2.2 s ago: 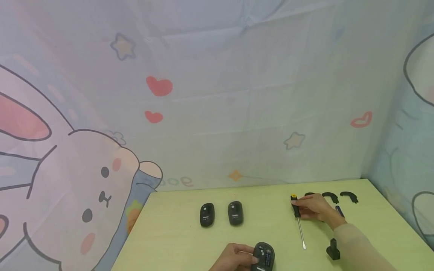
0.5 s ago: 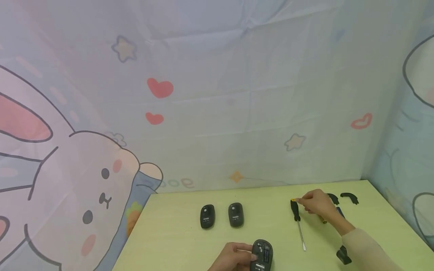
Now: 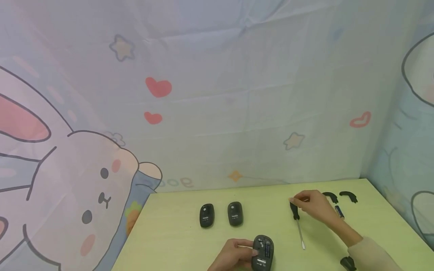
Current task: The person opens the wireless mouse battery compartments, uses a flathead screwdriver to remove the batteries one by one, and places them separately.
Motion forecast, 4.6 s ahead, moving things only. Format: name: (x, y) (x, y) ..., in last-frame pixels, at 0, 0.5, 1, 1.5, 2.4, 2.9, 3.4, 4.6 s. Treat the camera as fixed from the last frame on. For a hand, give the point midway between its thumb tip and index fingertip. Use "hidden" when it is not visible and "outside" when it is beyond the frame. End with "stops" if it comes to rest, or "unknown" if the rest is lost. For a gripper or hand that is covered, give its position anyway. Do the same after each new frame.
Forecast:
dark blue AA battery: (268, 251) (267, 248) (267, 244) (266, 243) (267, 245) (267, 244) (267, 245) (275, 229)
right hand: (285, 197) (279, 205) (270, 218) (263, 228) (260, 239) (259, 237) (260, 239) (271, 219)

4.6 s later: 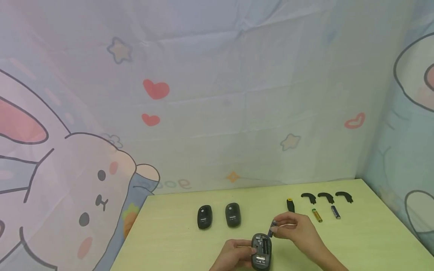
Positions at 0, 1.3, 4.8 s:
dark blue AA battery: (272, 229) (331, 196) hidden
right hand: (268, 219) (324, 191) unknown

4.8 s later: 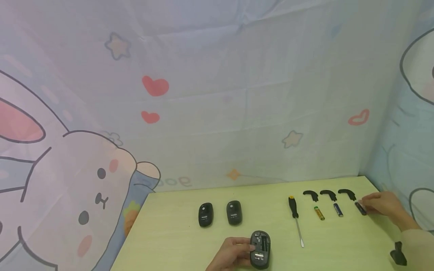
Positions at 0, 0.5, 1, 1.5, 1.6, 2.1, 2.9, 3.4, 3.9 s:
dark grey wireless mouse: (260, 249) (263, 248) (264, 244) (265, 241) (266, 241) (268, 240) (268, 215) (267, 209) (267, 210)
left hand: (252, 239) (254, 238) (255, 234) (257, 232) (257, 231) (259, 230) (259, 209) (258, 203) (258, 204)

